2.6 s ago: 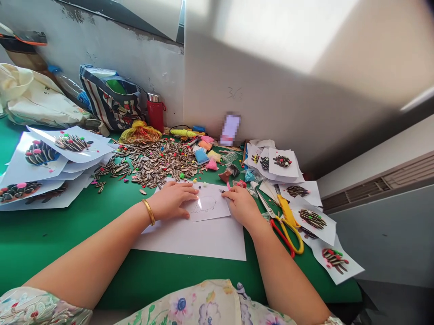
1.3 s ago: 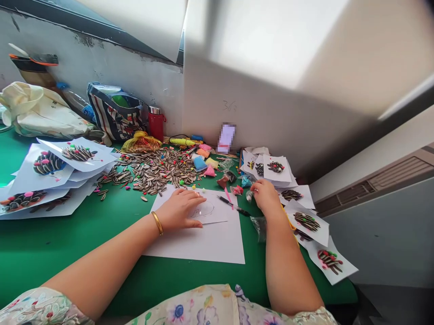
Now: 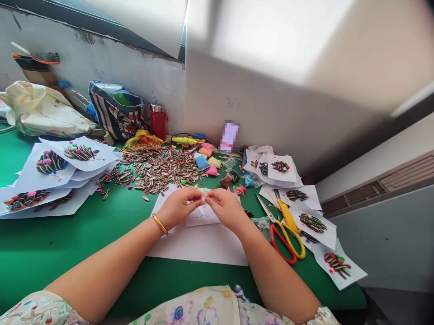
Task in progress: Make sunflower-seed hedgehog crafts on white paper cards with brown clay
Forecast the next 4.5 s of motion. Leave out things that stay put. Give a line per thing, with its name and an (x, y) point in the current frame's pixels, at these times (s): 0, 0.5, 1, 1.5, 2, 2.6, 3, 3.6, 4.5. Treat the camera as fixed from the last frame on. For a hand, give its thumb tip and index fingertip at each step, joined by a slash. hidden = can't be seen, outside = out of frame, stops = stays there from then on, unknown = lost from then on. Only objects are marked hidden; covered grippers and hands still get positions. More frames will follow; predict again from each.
small clear plastic clay bag: (204, 194) (221, 186) (217, 184) (217, 184) (217, 184) (217, 184) (217, 184) (217, 184) (214, 186)
small piece of white clay: hidden (197, 188) (195, 190) (208, 207) (207, 207) (207, 203) (202, 194) (208, 201) (200, 192)
left hand: (204, 201)/(205, 200) (198, 189)/(198, 188) (200, 190)/(201, 192) (210, 204)/(206, 213) (211, 204)/(207, 214) (209, 201)/(205, 211) (204, 195)/(203, 200) (206, 202)/(207, 205) (203, 194)/(199, 191)
right hand: (207, 198)/(206, 200) (228, 193)/(225, 185) (223, 197)/(216, 189) (206, 209)/(204, 203) (209, 208)/(206, 207) (211, 205)/(206, 201) (217, 200)/(214, 200) (216, 198)/(213, 199) (225, 193)/(221, 190)

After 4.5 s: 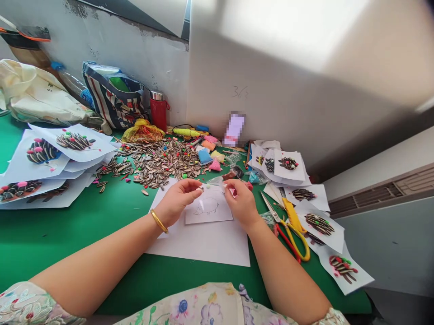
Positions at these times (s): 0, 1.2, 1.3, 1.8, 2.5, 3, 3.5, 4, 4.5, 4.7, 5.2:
small clear plastic clay bag: (216, 182) (210, 199) (209, 197) (218, 184) (227, 179) stops
small piece of white clay: (201, 188) (206, 196) (204, 194) (202, 186) (206, 192) (208, 199) (208, 202) stops
left hand: (205, 190)/(201, 187) (207, 198)/(209, 193) (206, 196)/(208, 192) (202, 187)/(207, 186) (208, 195)/(205, 186) (211, 198)/(210, 203) (212, 200)/(209, 208) (209, 197)/(205, 207) (211, 199)/(211, 206) (211, 203)/(210, 206) (211, 199)/(211, 208)
right hand: (228, 189)/(224, 186) (217, 200)/(209, 197) (213, 202)/(208, 197) (223, 193)/(221, 187) (210, 204)/(206, 193) (211, 203)/(206, 198) (210, 205)/(206, 200) (211, 205)/(204, 198) (211, 203)/(210, 202) stops

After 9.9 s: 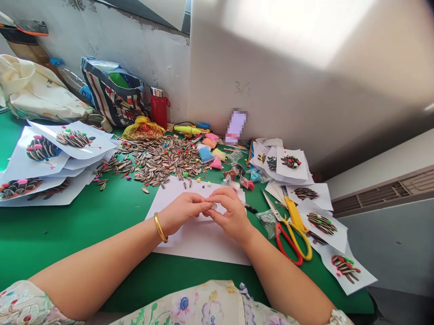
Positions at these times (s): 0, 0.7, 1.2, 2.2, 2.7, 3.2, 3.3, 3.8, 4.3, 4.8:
small piece of white clay: (214, 206) (211, 202) (210, 199) (198, 207) stops
left hand: (214, 205)/(211, 212) (212, 200)/(210, 209) (211, 201)/(208, 204) (191, 207)/(194, 207) (187, 214)/(196, 212) unknown
right hand: (207, 209)/(205, 202) (211, 204)/(209, 198) (213, 200)/(212, 199) (203, 206)/(200, 207) (208, 211)/(199, 209) (208, 209)/(201, 205) (209, 209)/(201, 207) (209, 209)/(200, 206) (209, 211)/(199, 204) (208, 213)/(197, 208)

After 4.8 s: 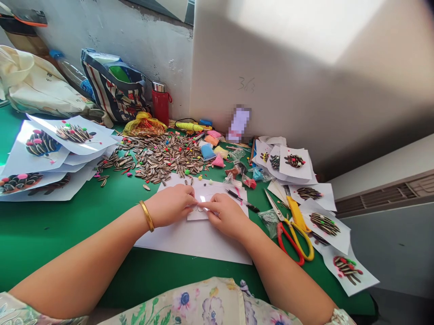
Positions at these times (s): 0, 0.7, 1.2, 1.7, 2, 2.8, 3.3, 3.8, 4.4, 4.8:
left hand: (192, 208)/(196, 209) (192, 208)/(195, 210) (192, 208)/(195, 210) (193, 221)/(200, 203) (197, 221)/(207, 199) (196, 220)/(205, 205) (195, 217)/(204, 206) (196, 219)/(203, 207) (195, 220)/(203, 205) (196, 224)/(207, 214)
right hand: (209, 211)/(198, 205) (213, 213)/(201, 210) (213, 215)/(198, 208) (221, 205)/(208, 190) (227, 202)/(215, 183) (224, 207)/(213, 189) (215, 220)/(204, 207) (213, 223)/(203, 209) (214, 226)/(203, 210) (220, 220)/(204, 205)

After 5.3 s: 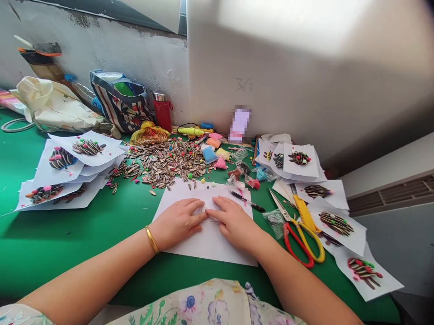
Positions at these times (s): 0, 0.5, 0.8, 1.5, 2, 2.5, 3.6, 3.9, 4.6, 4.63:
left hand: (200, 226)/(209, 215) (199, 226)/(207, 214) (199, 227)/(208, 216) (199, 230)/(208, 215) (194, 230)/(205, 215) stops

